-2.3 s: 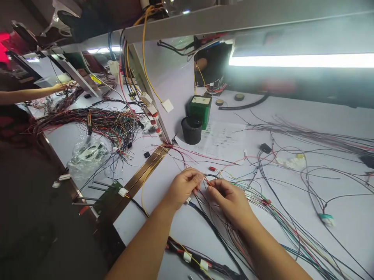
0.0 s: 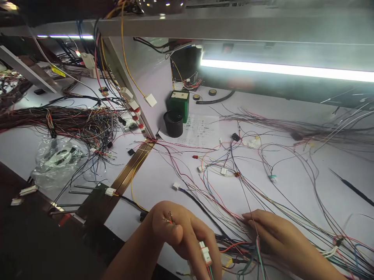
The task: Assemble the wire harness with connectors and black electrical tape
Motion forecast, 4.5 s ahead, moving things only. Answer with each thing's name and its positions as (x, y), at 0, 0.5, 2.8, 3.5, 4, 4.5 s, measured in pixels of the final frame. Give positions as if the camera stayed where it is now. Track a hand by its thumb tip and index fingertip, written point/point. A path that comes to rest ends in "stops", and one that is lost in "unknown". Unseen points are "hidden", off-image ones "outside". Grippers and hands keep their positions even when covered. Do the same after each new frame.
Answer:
multicolored wire harness with white connector: (206, 255) (204, 246) (203, 232) (202, 225) (202, 221) (206, 216)
left hand: (174, 227)/outside (177, 222)/(181, 275) (175, 223)/(193, 259) unknown
right hand: (253, 222)/(244, 217) (263, 177)/(257, 173) (229, 147)/(229, 146) (190, 154)/(193, 159) (190, 150)/(190, 152) (261, 153)/(252, 149)

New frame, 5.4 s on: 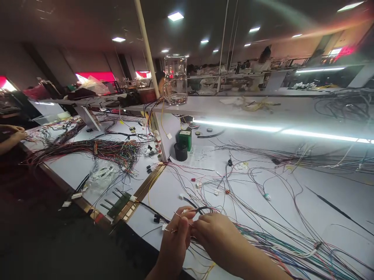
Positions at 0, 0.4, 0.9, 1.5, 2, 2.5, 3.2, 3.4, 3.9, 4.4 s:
multicolored wire harness with white connector: (192, 213) (182, 206) (177, 205) (171, 209) (177, 211) (175, 207) (182, 208) (177, 206) (183, 185) (187, 180)
left hand: (185, 217)/(191, 217) (175, 209)/(181, 204) (169, 205)/(174, 202) (164, 210)/(166, 203) (170, 214)/(172, 204) (169, 212)/(171, 202) (173, 214)/(179, 208) (171, 206)/(179, 201) (176, 180)/(186, 180) (183, 178)/(187, 177)
right hand: (193, 232)/(196, 241) (230, 177)/(226, 174) (215, 166)/(212, 160) (215, 185)/(210, 175) (238, 194)/(229, 183) (247, 203)/(238, 193) unknown

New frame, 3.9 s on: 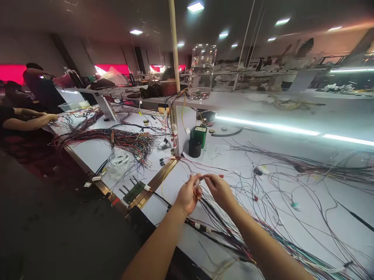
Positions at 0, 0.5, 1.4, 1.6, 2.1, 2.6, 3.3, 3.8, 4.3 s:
left hand: (193, 174)/(201, 175) (198, 173)/(202, 173) (198, 172)/(202, 173) (198, 172)/(203, 173) (199, 174)/(204, 175) (199, 173)/(203, 175) (192, 171)/(197, 171) (202, 176)/(202, 172) (199, 171)/(200, 171)
right hand: (206, 179)/(202, 179) (208, 176)/(207, 177) (209, 180)/(210, 184) (209, 180)/(209, 183) (206, 180)/(206, 184) (204, 180)/(203, 183) (197, 188)/(195, 186) (208, 179)/(204, 181) (211, 175)/(207, 178)

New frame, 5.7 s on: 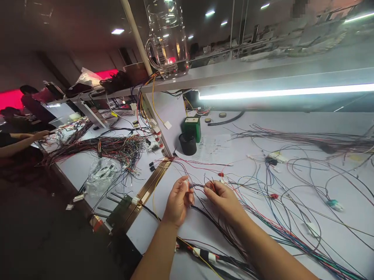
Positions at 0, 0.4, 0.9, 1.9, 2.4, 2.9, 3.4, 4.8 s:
left hand: (185, 182)/(187, 177) (189, 184)/(193, 182) (188, 185)/(193, 182) (197, 188)/(199, 186) (196, 188)/(198, 189) (193, 186)/(195, 187) (187, 181)/(190, 177) (191, 184)/(196, 184)
right hand: (205, 189)/(208, 193) (203, 189)/(205, 193) (202, 191)/(205, 196) (204, 192)/(197, 178) (203, 195)/(195, 179) (201, 195)/(198, 179) (202, 191)/(203, 195) (201, 195)/(201, 199)

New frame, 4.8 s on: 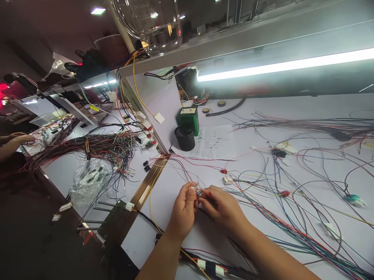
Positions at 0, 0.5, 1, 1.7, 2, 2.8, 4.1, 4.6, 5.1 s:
left hand: (191, 189)/(196, 186) (191, 189)/(196, 186) (193, 191)/(197, 189) (189, 186)/(195, 182) (189, 186)/(194, 182) (189, 187)/(196, 184) (194, 194)/(194, 185) (191, 194)/(192, 191) (193, 194)/(193, 194)
right hand: (203, 200)/(203, 204) (201, 201)/(201, 205) (201, 202)/(202, 206) (201, 199)/(200, 204) (202, 201)/(197, 201) (206, 198)/(200, 197) (207, 199)/(207, 207) (212, 191)/(204, 190) (221, 184)/(214, 192)

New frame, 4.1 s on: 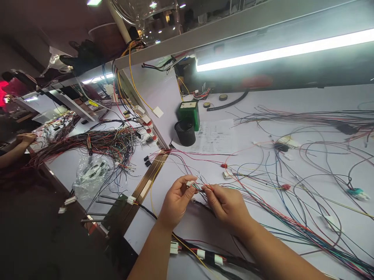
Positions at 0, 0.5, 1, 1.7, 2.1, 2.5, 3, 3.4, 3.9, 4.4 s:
left hand: (194, 187)/(194, 179) (190, 187)/(192, 185) (193, 187)/(192, 188) (193, 188)/(196, 190) (194, 190)/(199, 184) (193, 185)/(195, 180) (192, 184)/(193, 177) (195, 187)/(200, 185) (189, 181)/(195, 177) (191, 183)/(198, 178)
right hand: (207, 192)/(206, 200) (212, 185)/(204, 184) (220, 178)/(214, 186) (206, 190)/(199, 180) (205, 187)/(201, 191) (205, 184)/(205, 193) (205, 188)/(200, 196) (204, 186)/(202, 187) (206, 187)/(205, 190) (205, 188)/(204, 191)

